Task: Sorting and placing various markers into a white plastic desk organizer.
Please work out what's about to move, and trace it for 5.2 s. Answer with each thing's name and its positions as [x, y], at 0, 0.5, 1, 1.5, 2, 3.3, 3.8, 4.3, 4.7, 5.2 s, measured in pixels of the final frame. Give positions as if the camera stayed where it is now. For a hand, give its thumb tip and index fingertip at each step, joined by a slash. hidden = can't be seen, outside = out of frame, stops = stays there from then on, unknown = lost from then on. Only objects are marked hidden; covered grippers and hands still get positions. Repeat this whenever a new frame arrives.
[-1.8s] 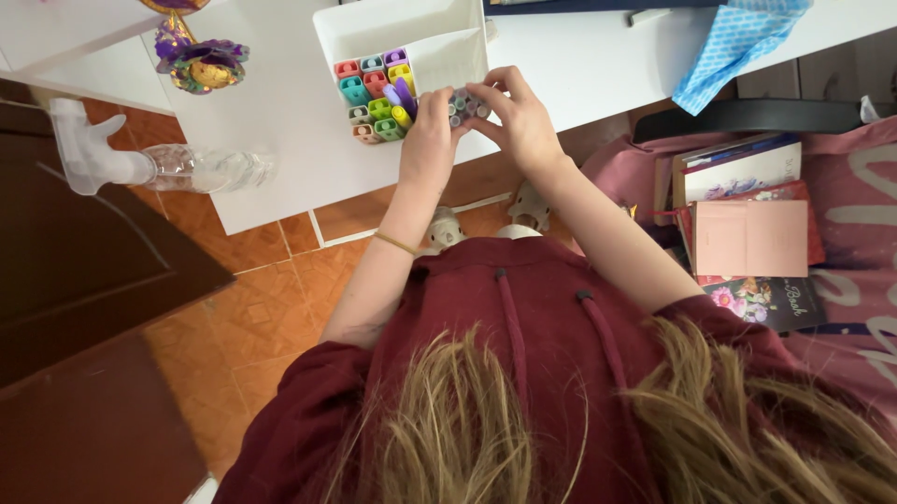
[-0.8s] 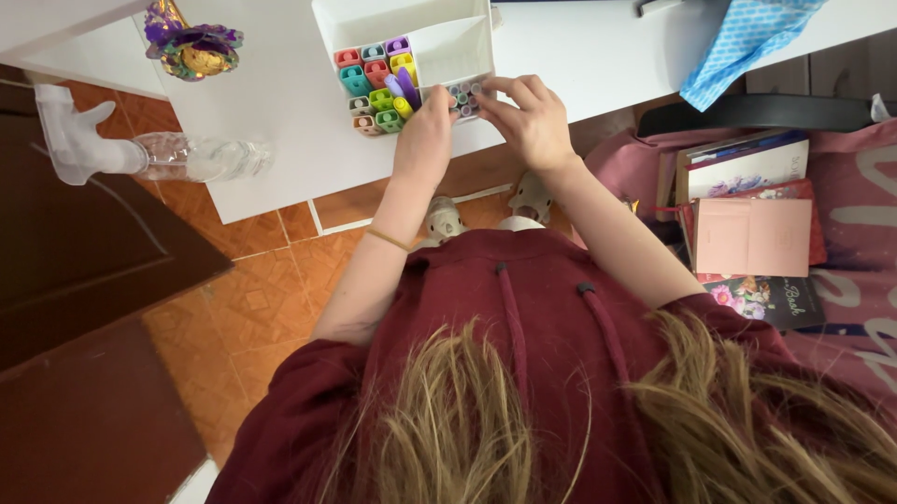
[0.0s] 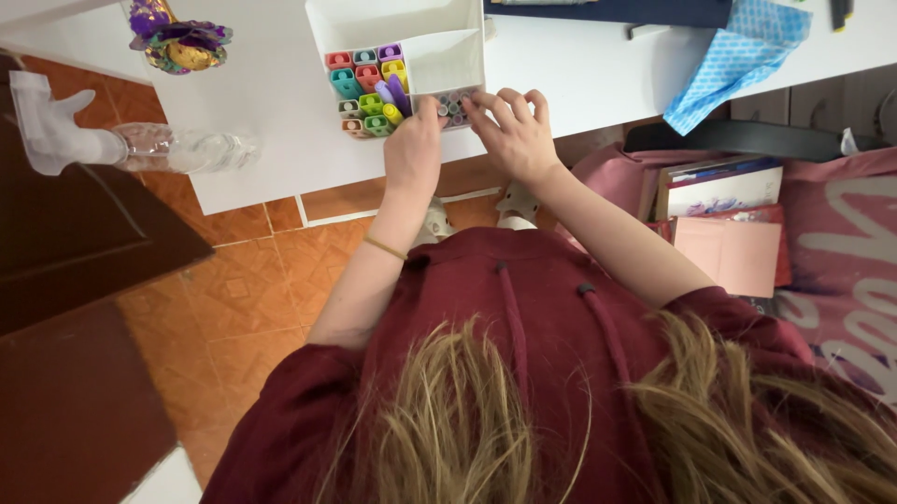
silver marker with tan ends: hidden outside outside outside [471, 23] [419, 114] stops
left hand: [446, 117]/[434, 113] [450, 122]/[442, 113] [455, 127]/[438, 105] [455, 152]/[435, 112] [463, 156]/[436, 109] [471, 160]/[437, 112] stops
right hand: [482, 113]/[466, 100] [478, 126]/[464, 99] [578, 20]/outside outside outside [510, 3]/[508, 18] outside outside outside outside

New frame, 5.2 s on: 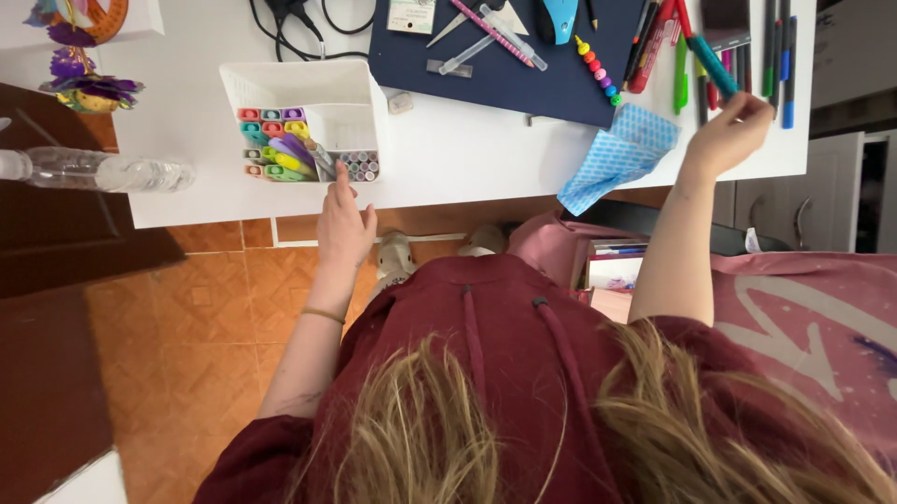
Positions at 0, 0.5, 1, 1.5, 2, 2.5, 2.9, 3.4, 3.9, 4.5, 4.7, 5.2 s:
silver marker with tan ends: [322, 160] [322, 160] [322, 160] hidden hidden hidden [328, 139] [322, 148] [317, 148] [324, 147] [322, 151] [325, 159]
teal marker: [713, 67] [718, 52] [326, 139] [305, 174] [320, 169] [322, 168] [329, 171] stops
left hand: [370, 204]/[338, 162] [369, 201]/[336, 159] [378, 203]/[339, 162] [382, 205]/[345, 167] [382, 207]/[341, 163] [384, 209]/[350, 167] [386, 209]/[357, 173] [386, 210]/[359, 174] [385, 210]/[358, 169] [380, 207]/[345, 162] stops
right hand: [748, 97]/[739, 98] [805, 66]/[786, 52] [333, 100]/[333, 100] [283, 157]/[297, 156] [292, 155]/[307, 149] [315, 169]/[313, 155] [330, 182]/[322, 170] [317, 186]/[298, 147] [288, 175]/[280, 148] [300, 160]/[301, 145] [298, 163]/[302, 150] [506, 57]/[507, 63]

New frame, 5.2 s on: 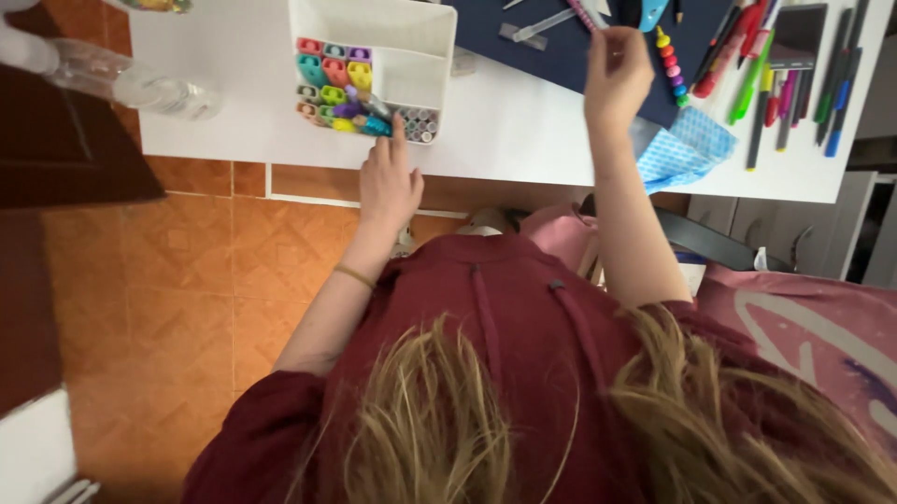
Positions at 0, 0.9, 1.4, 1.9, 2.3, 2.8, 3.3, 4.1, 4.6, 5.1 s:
black marker with tan ends: [718, 45] [718, 45] [718, 56] [716, 62] [734, 50] [785, 49] [511, 100] [371, 117] [357, 116] [354, 120]
left hand: [417, 167]/[396, 115] [508, 168]/[521, 145] [525, 163]/[538, 154] [527, 159]/[536, 155] [526, 160]/[536, 157] [490, 171]/[495, 159] [354, 134]/[341, 119] [346, 119]/[349, 115] [346, 113]/[350, 111] [346, 111]/[350, 105]
right hand: [602, 32]/[601, 38] [708, 82]/[708, 92] [699, 86]/[696, 103] [688, 95]/[724, 96] [726, 80]/[735, 85] [836, 74]/[823, 87] [574, 96]/[578, 97] [395, 115]/[410, 105] [371, 105]/[367, 97] [355, 111]/[381, 106]

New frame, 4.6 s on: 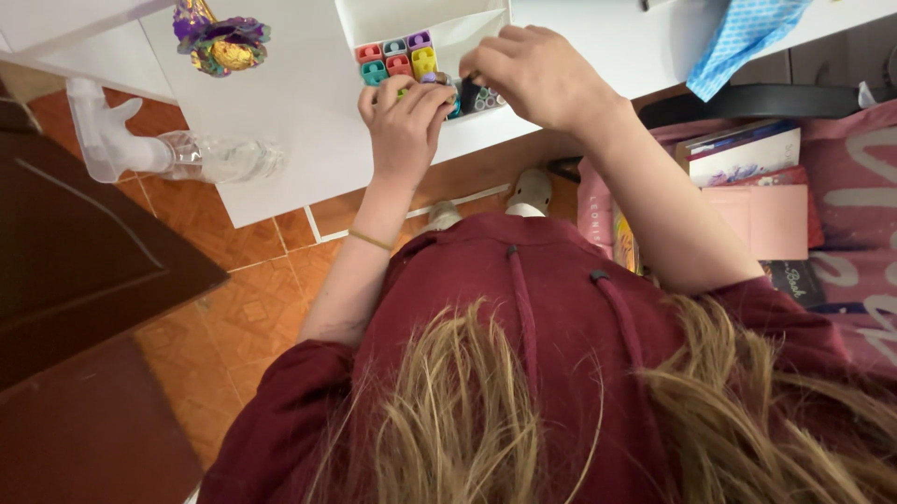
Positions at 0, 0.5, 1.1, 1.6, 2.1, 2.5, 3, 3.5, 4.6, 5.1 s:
left hand: [451, 95]/[451, 93] [452, 92]/[449, 88] [458, 86]/[459, 81] [453, 93]/[459, 75] [455, 96]/[459, 84] [457, 98]/[458, 87] [453, 95]/[461, 91] [448, 98]/[454, 94] [449, 105]/[441, 83] [439, 101]/[421, 88]
right hand: [476, 76]/[470, 69] [463, 88]/[484, 73] [469, 113]/[479, 102] [487, 113]/[491, 79] [484, 137]/[466, 80] [479, 131]/[475, 79] [489, 86]/[467, 79] [459, 79]/[478, 81] [464, 84]/[472, 85] [447, 74]/[446, 68]

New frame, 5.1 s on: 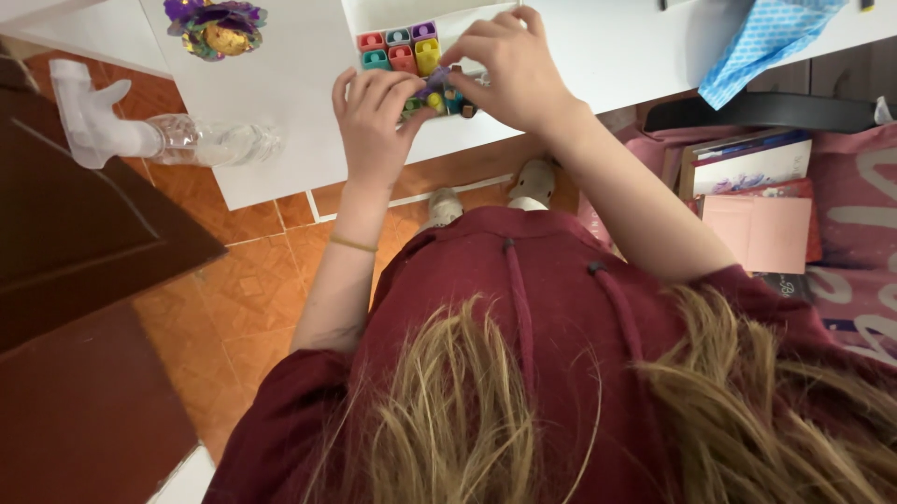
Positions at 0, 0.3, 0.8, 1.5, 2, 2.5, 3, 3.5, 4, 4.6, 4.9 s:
left hand: [439, 100]/[420, 84] [432, 86]/[418, 81] [436, 93]/[409, 63] [421, 79]/[419, 73] [451, 107]/[437, 95] [450, 102]/[445, 106] [452, 108]/[447, 98] [456, 124]/[456, 118] [496, 162]/[499, 160] [561, 137]/[588, 123] [606, 119]/[635, 97]
right hand: [448, 71]/[448, 65] [427, 63]/[428, 68] [426, 116]/[417, 66] [434, 100]/[433, 64] [478, 119]/[504, 46] [466, 111]/[477, 92] [474, 135]/[497, 74] [474, 146]/[479, 79] [506, 137]/[502, 82] [580, 128]/[594, 82] [639, 107]/[648, 70]

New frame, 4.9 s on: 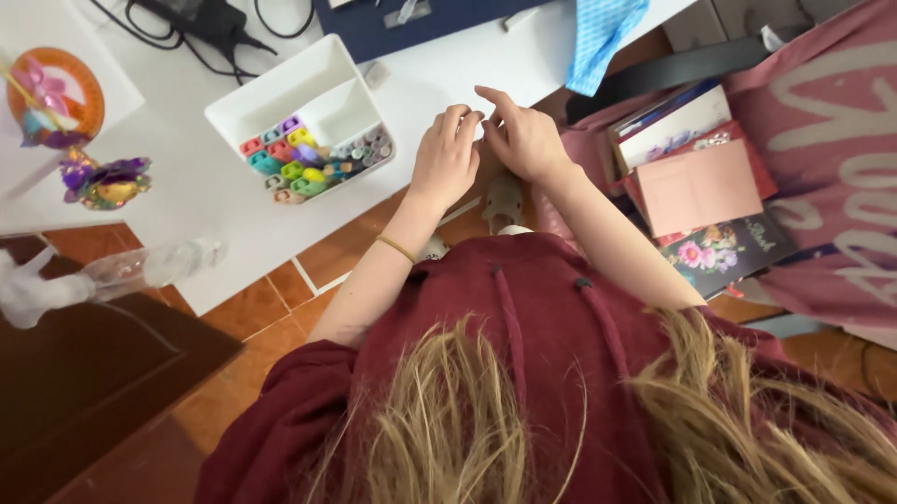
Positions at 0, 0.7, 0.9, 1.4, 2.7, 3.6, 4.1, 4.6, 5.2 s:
grey marker with yellow cap: hidden outside outside outside outside [610, 1] [643, 17] [648, 34] outside
blue checked cloth: [604, 35] [604, 35] [604, 35] [604, 35] [611, 9] [590, 67] [641, 26] [658, 34] outside
left hand: [467, 141]/[479, 116] [534, 77]/[541, 60] [559, 57]/[566, 38] [589, 7]/[592, 5] [559, 8]/[534, 17] [611, 54]/[579, 53] [592, 53]/[622, 1] [632, 73]/[657, 42] [612, 30]/outside
right hand: [489, 122]/[481, 91] [556, 50]/[552, 43] [577, 33]/[575, 24] outside outside [611, 43]/[603, 61] [677, 6]/[633, 11] [682, 8]/[666, 11] outside

